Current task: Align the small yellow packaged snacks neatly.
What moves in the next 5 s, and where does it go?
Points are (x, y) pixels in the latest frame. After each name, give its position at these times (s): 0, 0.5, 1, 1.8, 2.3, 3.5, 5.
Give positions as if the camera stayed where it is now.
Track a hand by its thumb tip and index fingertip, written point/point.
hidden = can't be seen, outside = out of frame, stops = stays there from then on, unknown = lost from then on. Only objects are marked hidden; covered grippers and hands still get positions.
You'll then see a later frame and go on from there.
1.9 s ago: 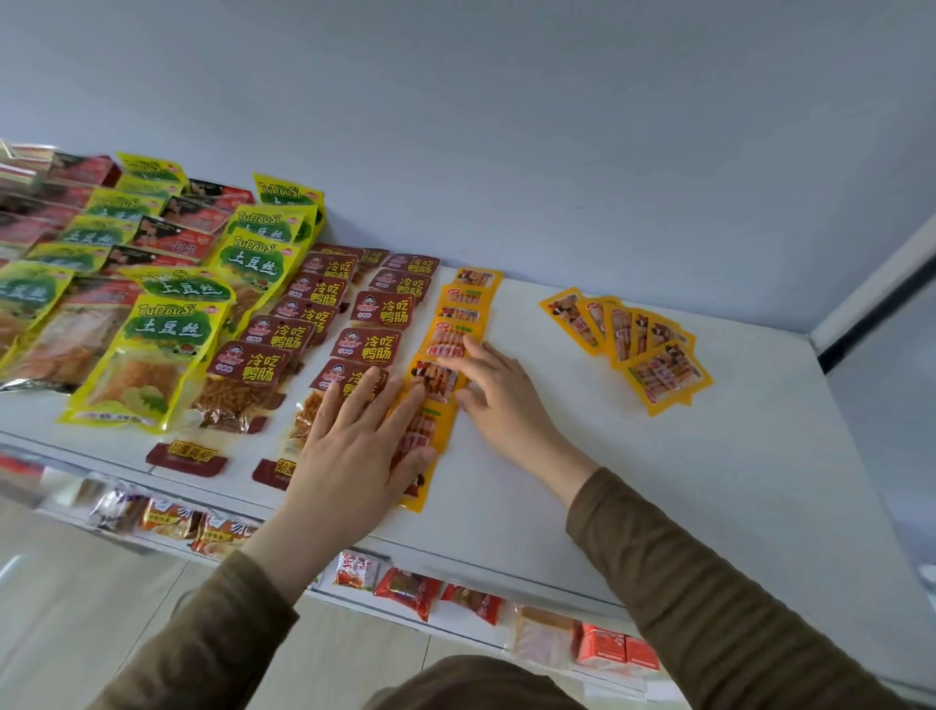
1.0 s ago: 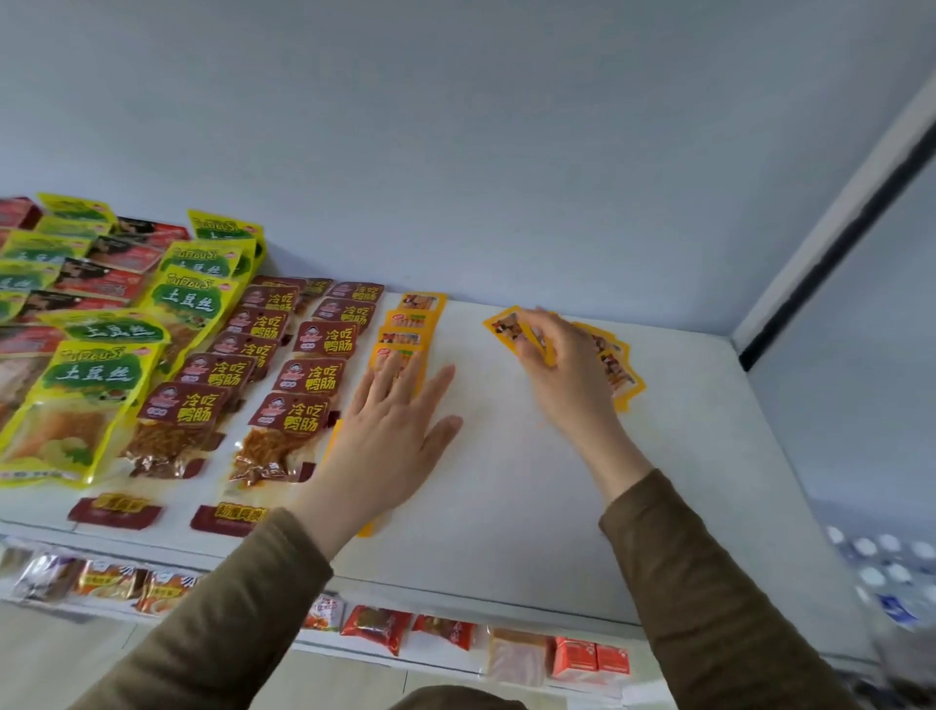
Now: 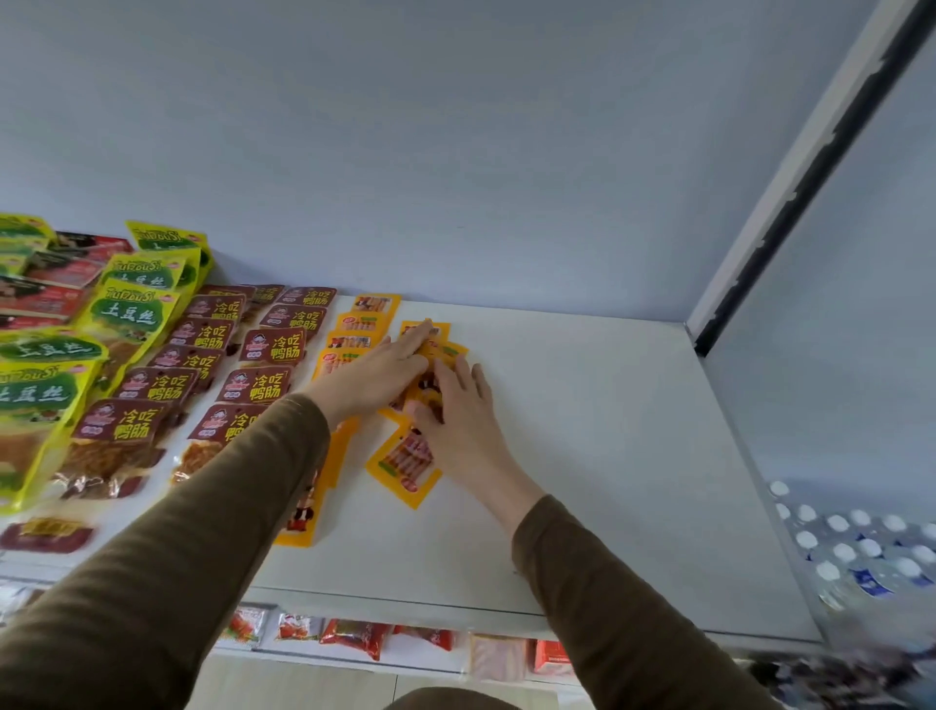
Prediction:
bunch of small yellow snack packets: (418, 417) (444, 405) (442, 401) (435, 396) (435, 397) (434, 398) (424, 408)
small yellow snack packet: (424, 334) (416, 344) (409, 345) (436, 321) (427, 326) (428, 315) (428, 315)
left hand: (420, 357)/(428, 324) (456, 440)/(440, 379) (457, 438)/(440, 381) (464, 428)/(429, 375) (457, 412)/(430, 358) (452, 444)/(437, 387) (430, 464)/(412, 416)
right hand: (415, 395)/(437, 356) (451, 333)/(465, 316) (420, 330)/(437, 312) (442, 307)/(454, 294) (437, 299)/(462, 292) (442, 341)/(451, 322) (449, 370)/(465, 370)

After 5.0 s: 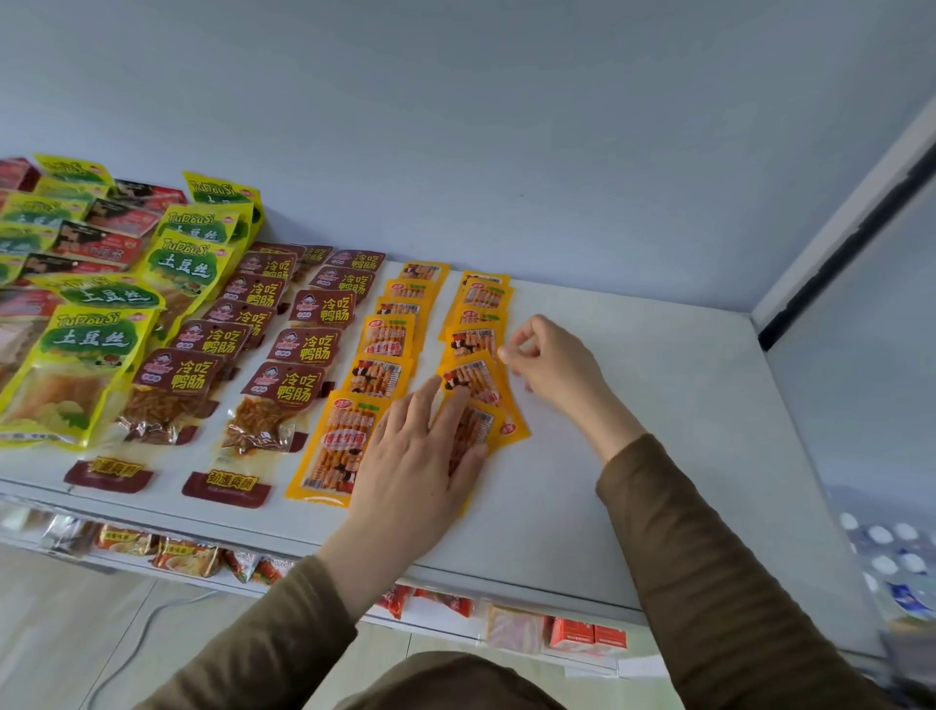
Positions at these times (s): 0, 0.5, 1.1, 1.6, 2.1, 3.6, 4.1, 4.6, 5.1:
bunch of small yellow snack packets: (475, 381) (470, 390) (474, 389) (466, 382) (469, 370) (462, 367) (464, 362) (467, 373) (451, 393)
left hand: (482, 438)/(464, 389) (473, 460)/(448, 425) (490, 418)/(449, 379) (466, 408)/(435, 358) (517, 381)/(507, 327) (504, 387)/(488, 333) (501, 386)/(487, 337) (486, 380)/(460, 326) (456, 366)/(420, 302)
right hand: (500, 345)/(516, 346) (506, 396)/(508, 378) (521, 383)/(514, 370) (492, 395)/(496, 356) (496, 278)/(502, 265) (490, 275)/(488, 264) (509, 276)/(493, 262) (496, 289)/(509, 271) (535, 305)/(539, 287)

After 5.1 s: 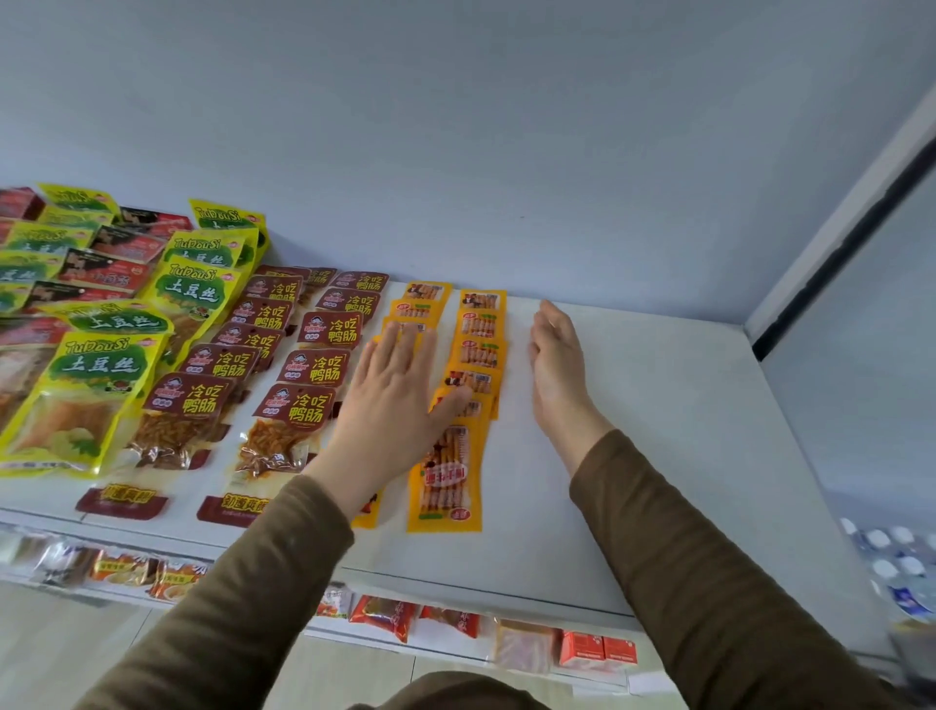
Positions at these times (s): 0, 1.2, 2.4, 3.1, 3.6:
left hand: (467, 384)/(429, 321) (467, 500)/(448, 410) (485, 446)/(452, 381) (478, 445)/(462, 381) (442, 479)/(430, 402)
right hand: (539, 322)/(542, 304) (497, 397)/(515, 364) (505, 369)/(518, 348) (485, 365)/(495, 339) (477, 439)/(477, 396)

